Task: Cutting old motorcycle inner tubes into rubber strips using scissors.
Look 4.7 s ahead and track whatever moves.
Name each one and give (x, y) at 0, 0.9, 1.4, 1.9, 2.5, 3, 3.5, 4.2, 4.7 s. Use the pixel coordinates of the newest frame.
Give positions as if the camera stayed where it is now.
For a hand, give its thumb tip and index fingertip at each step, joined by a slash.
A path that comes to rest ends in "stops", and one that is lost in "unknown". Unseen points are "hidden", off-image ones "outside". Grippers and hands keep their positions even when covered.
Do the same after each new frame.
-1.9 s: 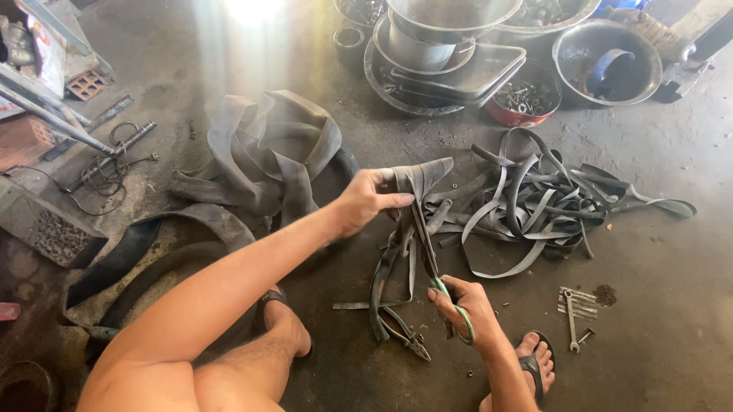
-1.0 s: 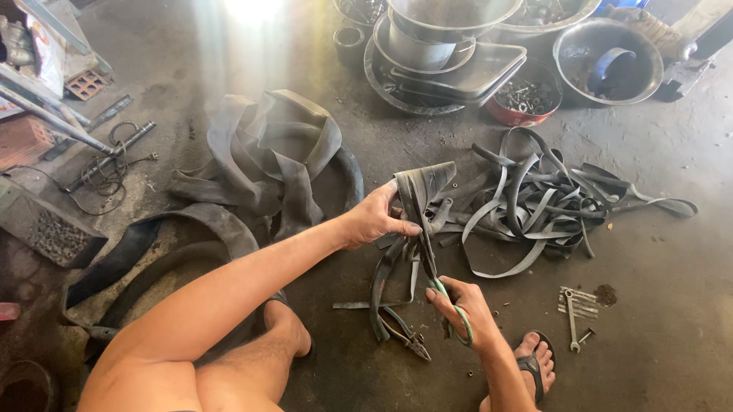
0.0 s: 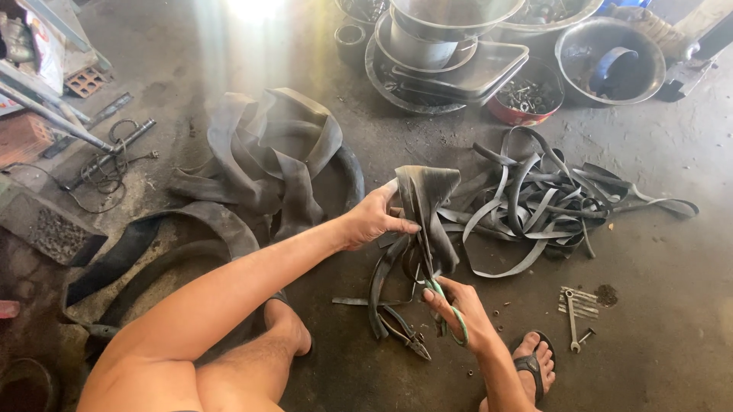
green-handled scissors: (431, 278) (432, 275) (431, 275) (434, 275) (428, 278) (431, 277) (432, 283) (445, 282) (446, 281)
left hand: (416, 230)/(423, 184) (415, 211)/(425, 183) (415, 221)/(423, 184) (417, 222)/(424, 180) (403, 197)/(413, 184) (417, 230)/(422, 169) (405, 231)/(419, 201) (418, 235)/(421, 197) (422, 236)/(427, 200)
right hand: (424, 292)/(429, 301) (425, 289)/(431, 298) (422, 291)/(428, 300) (424, 287)/(430, 299) (422, 293)/(430, 299) (421, 293)/(428, 298) (424, 297)/(440, 308) (437, 301)/(450, 310) (438, 299)/(452, 308)

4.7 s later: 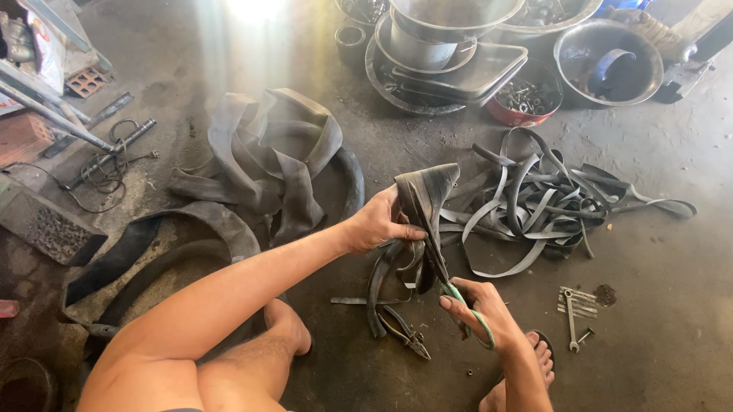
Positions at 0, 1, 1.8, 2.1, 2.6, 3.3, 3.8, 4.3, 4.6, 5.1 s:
green-handled scissors: (447, 282) (442, 281) (438, 281) (438, 282) (438, 280) (434, 282) stops
left hand: (423, 237)/(428, 200) (408, 201)/(415, 189) (414, 235)/(422, 200) (415, 235)/(423, 202) (407, 202)/(415, 186) (413, 234)/(422, 198) (414, 231)/(423, 192) (403, 199)/(413, 182) (411, 231)/(419, 200) (410, 233)/(415, 201)
right hand: (439, 300)/(452, 308) (435, 295)/(448, 309) (430, 295)/(441, 307) (429, 295)/(441, 308) (431, 294)/(437, 301) (426, 295)/(437, 305) (428, 293)/(430, 302) (425, 295)/(432, 303) stops

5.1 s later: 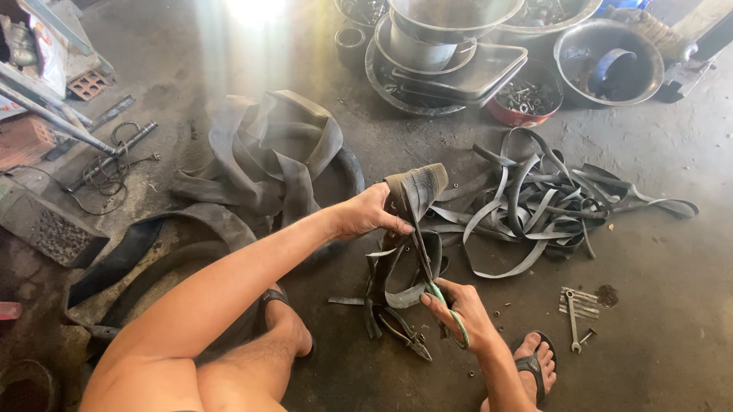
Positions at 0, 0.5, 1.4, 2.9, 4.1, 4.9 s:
left hand: (410, 232)/(415, 200) (411, 229)/(422, 188) (410, 229)/(417, 199) (411, 232)/(423, 192) (411, 232)/(422, 187) (407, 224)/(418, 183)

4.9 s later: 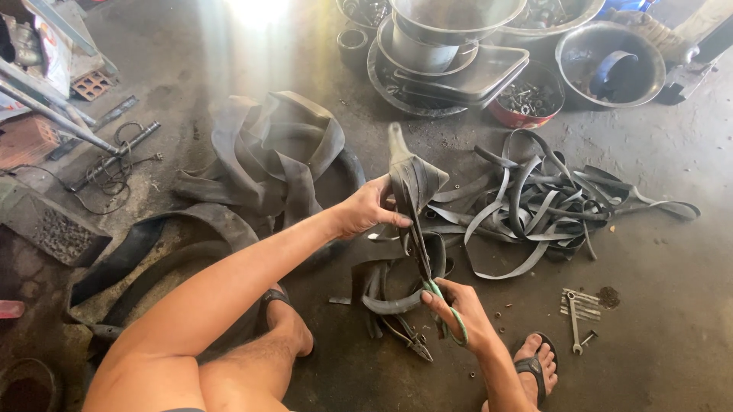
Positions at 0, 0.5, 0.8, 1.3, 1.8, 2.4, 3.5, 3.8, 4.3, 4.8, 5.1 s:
partly cut black inner tube: (413, 208) (414, 209) (415, 209) (405, 209) (429, 218) (426, 212) (421, 214) (419, 216) (424, 211) stops
left hand: (409, 225)/(419, 185) (410, 227)/(420, 184) (410, 227)/(421, 183) (399, 200)/(407, 178) (412, 225)/(425, 170) (413, 233)/(418, 160) (409, 195)/(409, 164) (404, 197)/(402, 158) (408, 199)/(409, 156) stops

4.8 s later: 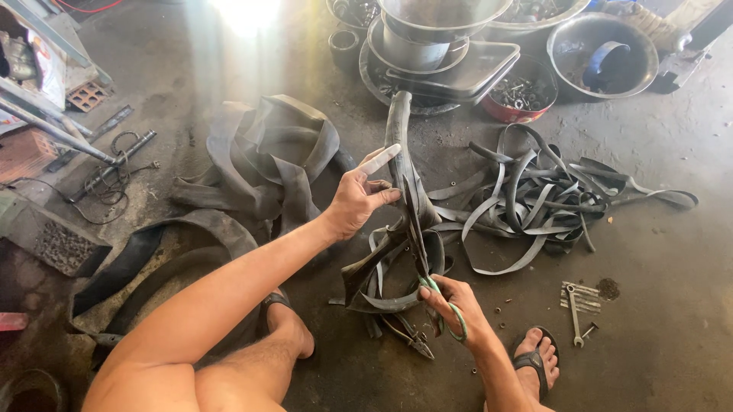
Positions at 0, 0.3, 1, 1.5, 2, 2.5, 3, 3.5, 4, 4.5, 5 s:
partly cut black inner tube: (417, 207) (417, 207) (416, 210) (417, 210) (415, 210) (417, 212) (418, 215) (413, 214) (410, 221) stops
left hand: (399, 197)/(400, 150) (399, 196)/(400, 150) (407, 209)/(406, 160) (409, 210)/(406, 160) (409, 210)/(404, 156) (413, 221)/(407, 162) (413, 226)/(407, 163) (409, 213)/(405, 165) stops

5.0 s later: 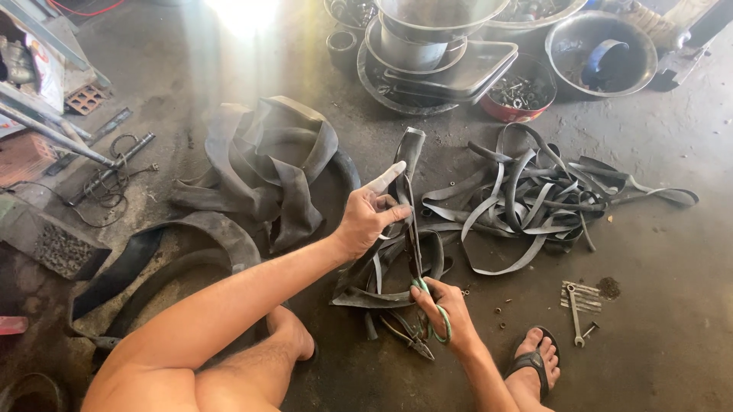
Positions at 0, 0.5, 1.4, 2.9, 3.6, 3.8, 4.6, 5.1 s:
partly cut black inner tube: (408, 224) (406, 225) (409, 228) (408, 231) (408, 232) (408, 232) (410, 237) (412, 239)
left hand: (408, 211)/(404, 166) (403, 200)/(403, 166) (411, 210)/(409, 170) (405, 193)/(397, 177) (408, 194)/(410, 179) (407, 192)/(409, 178) (411, 204)/(412, 189) (414, 216)/(419, 202)

